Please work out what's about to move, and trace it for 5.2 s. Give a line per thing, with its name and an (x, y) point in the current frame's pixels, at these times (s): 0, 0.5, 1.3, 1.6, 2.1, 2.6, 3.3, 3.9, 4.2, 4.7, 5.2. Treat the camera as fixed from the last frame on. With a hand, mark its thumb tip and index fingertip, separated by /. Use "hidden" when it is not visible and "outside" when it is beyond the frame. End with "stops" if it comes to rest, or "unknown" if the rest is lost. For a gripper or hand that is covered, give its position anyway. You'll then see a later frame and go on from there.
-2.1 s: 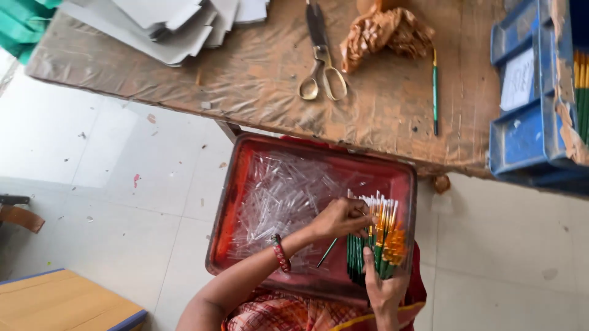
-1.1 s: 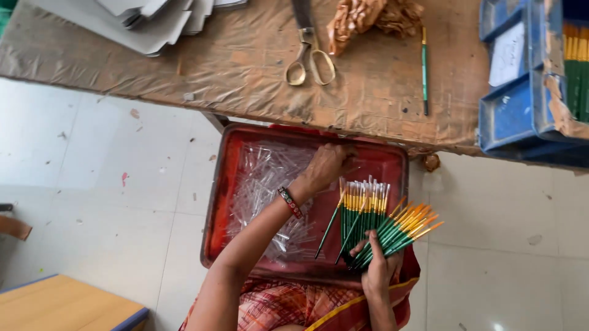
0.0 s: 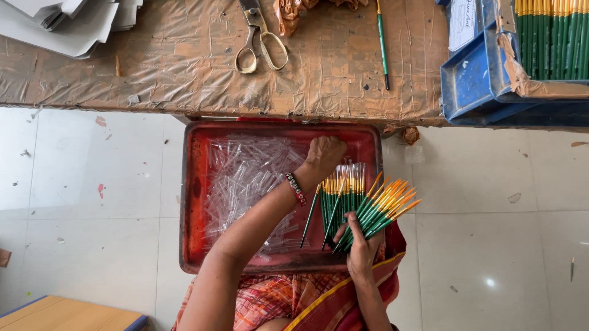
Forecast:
bunch of green paintbrushes with orange bristles: (377, 215) (395, 217) (377, 225) (358, 211) (386, 214) (385, 226) (354, 221) (385, 230) (383, 229) (380, 222) (375, 219)
left hand: (334, 153)/(337, 150) (328, 151)/(330, 147) (341, 188)/(337, 192) (308, 169)/(309, 169) (316, 181)/(322, 169) (331, 170)/(341, 164) (335, 186)/(331, 186) (327, 165)/(343, 166) (339, 181)/(348, 187) (347, 181)/(345, 179) (331, 162)/(334, 160)
right hand: (354, 216)/(350, 216) (366, 215)/(365, 210) (344, 224)/(343, 225) (356, 219)/(363, 223) (361, 216)/(357, 215) (353, 230)/(351, 227) (344, 219)/(348, 214) (350, 235)/(351, 231) (350, 232)/(351, 228) (362, 220)/(352, 224) (358, 221)/(349, 220)

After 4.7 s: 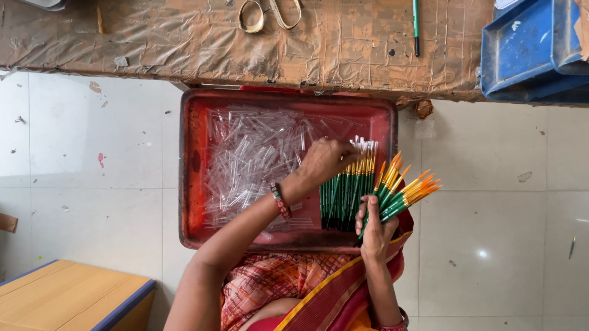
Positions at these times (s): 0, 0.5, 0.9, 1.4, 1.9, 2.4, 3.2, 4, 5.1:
bunch of green paintbrushes with orange bristles: (393, 200) (388, 196) (398, 193) (398, 205) (400, 186) (397, 209) (387, 195) (393, 192) (383, 195)
left hand: (359, 154)/(357, 151) (341, 132)/(343, 130) (353, 141)/(354, 133) (359, 149)/(370, 152) (352, 168)/(346, 170) (351, 144)/(366, 145) (358, 148)/(356, 143) (329, 131)/(332, 127) (349, 165)/(343, 162)
right hand: (374, 197)/(362, 200) (370, 197)/(360, 196) (373, 194)/(366, 192) (366, 204)/(364, 201) (378, 189)/(376, 187) (363, 210)/(365, 205) (368, 198)/(359, 201) (372, 196)/(363, 191) (365, 191)/(372, 187)

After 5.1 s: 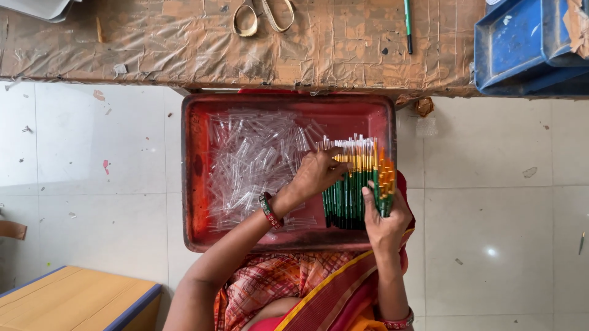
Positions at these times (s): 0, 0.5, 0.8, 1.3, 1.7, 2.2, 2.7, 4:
bunch of green paintbrushes with orange bristles: (384, 192) (396, 210) (383, 205) (389, 186) (375, 189) (392, 204) (376, 191) (389, 186)
left hand: (349, 163)/(343, 160) (345, 143)/(358, 143) (360, 171)/(354, 175) (314, 131)/(316, 132) (320, 138)/(327, 127) (343, 139)/(357, 140) (349, 163)/(346, 158) (338, 130)/(336, 131)
right hand: (365, 188)/(373, 184) (362, 212)/(358, 208) (359, 205)/(358, 200) (373, 195)/(366, 188) (362, 199)/(353, 191) (361, 211)/(358, 209) (364, 190)/(367, 187) (376, 197)/(371, 189)

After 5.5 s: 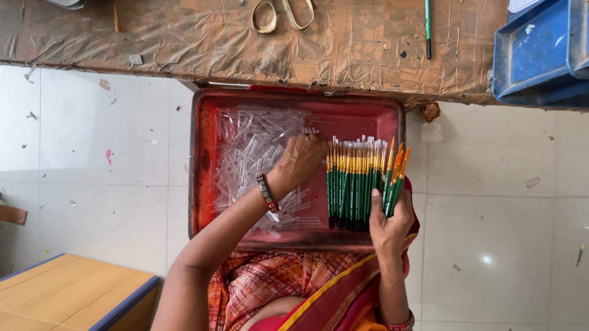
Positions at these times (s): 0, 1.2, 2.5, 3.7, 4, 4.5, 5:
bunch of green paintbrushes with orange bristles: (392, 187) (387, 203) (373, 185) (387, 203) (379, 190) stops
left hand: (311, 152)/(313, 153) (346, 140)/(354, 142) (338, 155)/(335, 144) (356, 142)/(369, 144) (363, 168)/(359, 166) (358, 145)/(366, 143) (359, 153)/(351, 152)
right hand: (375, 190)/(383, 181) (365, 209)/(355, 207) (362, 191)/(365, 183) (369, 205)/(359, 203) (366, 191)/(365, 187) (369, 199)/(358, 193) (369, 191)/(361, 187)

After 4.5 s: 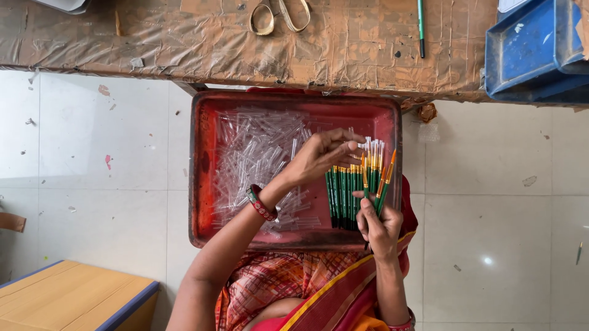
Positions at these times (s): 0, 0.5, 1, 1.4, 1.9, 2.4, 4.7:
bunch of green paintbrushes with orange bristles: (380, 191) (378, 189) (360, 167) (356, 164) (366, 188) (364, 192) hidden
left hand: (353, 148)/(361, 146) (354, 156)/(347, 155) (320, 123)/(319, 122) (314, 115)/(309, 114) (343, 146)/(356, 144) (356, 165)/(351, 165) unknown
right hand: (365, 200)/(354, 195) (365, 193)/(357, 189) (356, 180)/(350, 170) (351, 175)/(342, 168) (357, 202)/(349, 197) (356, 197)/(350, 188) outside

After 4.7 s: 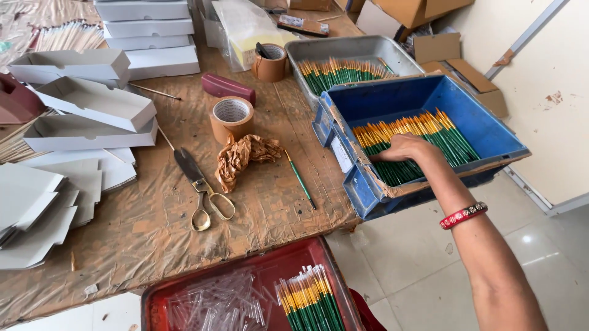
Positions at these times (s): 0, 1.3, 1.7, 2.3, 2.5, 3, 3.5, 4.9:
thick bunch of green paintbrushes with orange bristles: (396, 162) (391, 126) (335, 142) (296, 198) (287, 205) outside outside hidden
right hand: (369, 159)/(400, 150) (383, 138)/(395, 128) (317, 151)/(335, 123) (269, 207)/(279, 187) (262, 232)/(269, 213) outside outside outside

